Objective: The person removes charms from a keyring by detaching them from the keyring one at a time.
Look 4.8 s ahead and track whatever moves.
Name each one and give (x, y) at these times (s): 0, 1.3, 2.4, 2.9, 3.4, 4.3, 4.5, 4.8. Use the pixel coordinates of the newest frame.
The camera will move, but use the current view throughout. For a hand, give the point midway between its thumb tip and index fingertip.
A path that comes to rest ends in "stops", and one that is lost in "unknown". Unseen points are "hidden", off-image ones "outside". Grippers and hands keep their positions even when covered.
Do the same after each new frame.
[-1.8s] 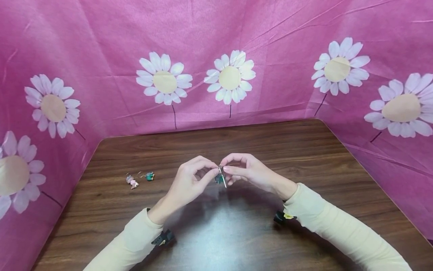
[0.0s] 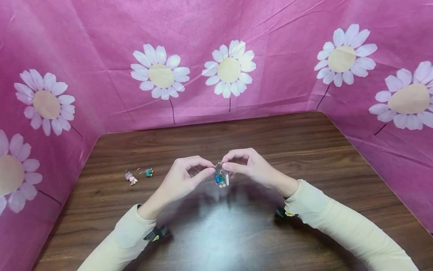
blue figure charm: (218, 178) (214, 181) (216, 178) (212, 180) (218, 190) (214, 181) (215, 181) (217, 182)
green and white figure charm: (222, 182) (219, 192) (221, 182) (219, 185) (221, 197) (221, 186) (220, 184) (225, 188)
left hand: (219, 172) (219, 172) (220, 170) (218, 174) (222, 182) (219, 173) stops
right hand: (226, 168) (223, 173) (225, 177) (227, 170) (227, 180) (225, 171) (225, 173) (226, 176)

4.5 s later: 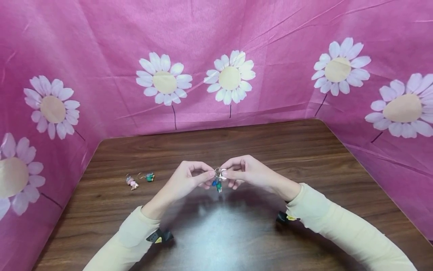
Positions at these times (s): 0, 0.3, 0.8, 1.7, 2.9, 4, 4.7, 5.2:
blue figure charm: (214, 183) (216, 184) (215, 184) (215, 185) (170, 175) (169, 168) stops
green and white figure charm: (219, 186) (224, 190) (225, 191) (220, 187) (221, 185) (224, 182) (216, 182) (210, 191)
left hand: (219, 176) (220, 175) (221, 176) (218, 177) (174, 165) (172, 159) (222, 170) (218, 172)
right hand: (225, 176) (226, 178) (226, 177) (225, 171) (228, 172) (229, 168) (225, 167) (223, 171)

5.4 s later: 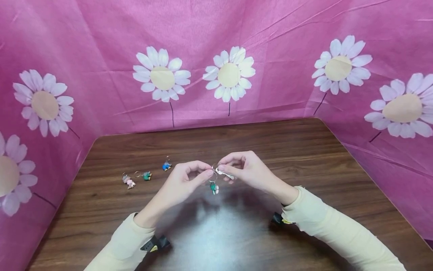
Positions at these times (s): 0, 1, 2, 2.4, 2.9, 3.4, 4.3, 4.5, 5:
metal keyring with silver key: (221, 171) (218, 173) (216, 177) (215, 178) (217, 177) (215, 174) (215, 179) (215, 179) (217, 176)
green and white figure charm: (214, 187) (212, 186) (210, 194) (210, 198) (211, 196) (210, 191) (207, 195) (207, 196) (206, 192)

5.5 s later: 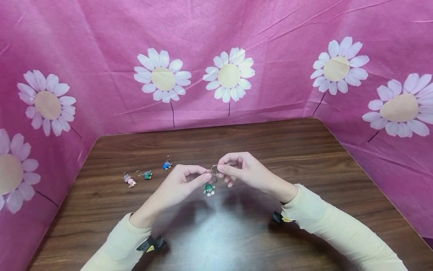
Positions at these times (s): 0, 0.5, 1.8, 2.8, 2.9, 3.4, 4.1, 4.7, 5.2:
metal keyring with silver key: (216, 173) (219, 180) (219, 184) (217, 180) (220, 183) (216, 177) (216, 185) (219, 173) (221, 180)
green and white figure charm: (209, 189) (211, 194) (214, 199) (209, 195) (210, 196) (212, 188) (211, 194) (215, 188) (214, 191)
right hand: (222, 171) (221, 177) (222, 182) (222, 178) (222, 180) (222, 177) (221, 183) (224, 171) (225, 179)

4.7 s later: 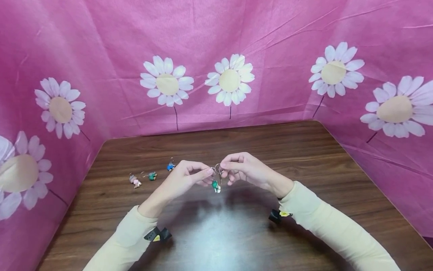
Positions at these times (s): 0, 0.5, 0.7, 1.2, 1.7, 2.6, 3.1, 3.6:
metal keyring with silver key: (219, 172) (221, 178) (221, 181) (221, 180) (223, 169) (249, 156) (257, 164) (256, 159)
green and white figure charm: (216, 186) (215, 189) (215, 191) (217, 191) (217, 195) (198, 180) (199, 174) (198, 168)
left hand: (218, 175) (220, 179) (221, 179) (222, 181) (220, 185) (203, 166) (199, 162) (196, 159)
right hand: (224, 170) (225, 177) (225, 178) (225, 177) (228, 168) (254, 151) (260, 158) (260, 153)

